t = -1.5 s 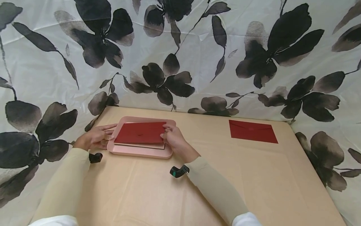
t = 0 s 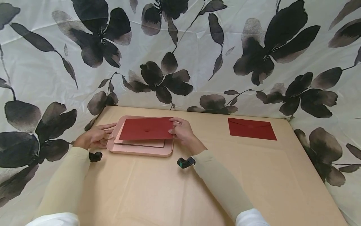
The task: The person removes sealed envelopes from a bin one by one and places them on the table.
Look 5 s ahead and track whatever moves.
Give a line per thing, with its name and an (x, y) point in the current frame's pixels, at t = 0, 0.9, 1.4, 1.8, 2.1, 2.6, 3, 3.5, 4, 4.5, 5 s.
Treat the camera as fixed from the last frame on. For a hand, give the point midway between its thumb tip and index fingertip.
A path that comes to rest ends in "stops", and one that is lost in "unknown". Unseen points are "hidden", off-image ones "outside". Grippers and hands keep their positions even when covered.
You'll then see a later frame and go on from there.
red envelope: (147, 129) (156, 126) (164, 125) (169, 125) (173, 124) (180, 123) (185, 122) (191, 121) (195, 121) (200, 121) (203, 122)
right hand: (168, 125) (177, 122) (185, 122) (190, 122) (194, 121) (201, 120) (206, 119) (211, 119) (216, 119) (220, 119) (223, 120)

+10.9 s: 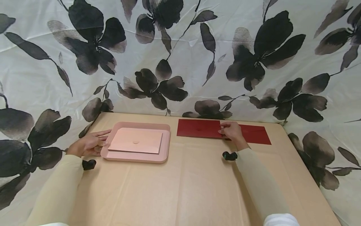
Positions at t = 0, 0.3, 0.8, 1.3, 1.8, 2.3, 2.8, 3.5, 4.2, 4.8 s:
right hand: (219, 128) (221, 127) (207, 128) (198, 129) (185, 131) (176, 132) (170, 134) (161, 133) (156, 132) (156, 131)

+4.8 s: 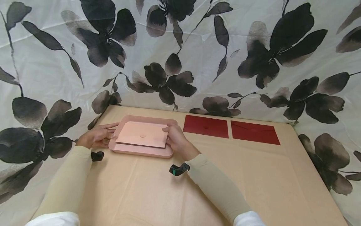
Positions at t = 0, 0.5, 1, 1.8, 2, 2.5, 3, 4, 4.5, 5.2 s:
pink envelope: (142, 134) (142, 134) (142, 131) (141, 131) (141, 132) (146, 131) (152, 130) (164, 130) (172, 132) (185, 132)
right hand: (163, 126) (161, 130) (159, 130) (157, 130) (158, 129) (165, 128) (172, 128) (185, 128) (193, 128) (206, 130)

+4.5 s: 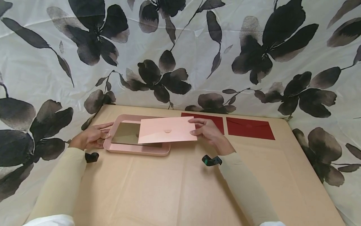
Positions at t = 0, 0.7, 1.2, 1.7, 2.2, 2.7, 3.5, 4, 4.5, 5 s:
pink envelope: (168, 130) (181, 130) (191, 132) (203, 132) (214, 135) (223, 136) (238, 141) (245, 142) (251, 145) (256, 145)
right hand: (189, 126) (201, 127) (212, 128) (223, 130) (234, 132) (243, 135) (259, 141) (267, 143) (273, 145) (278, 145)

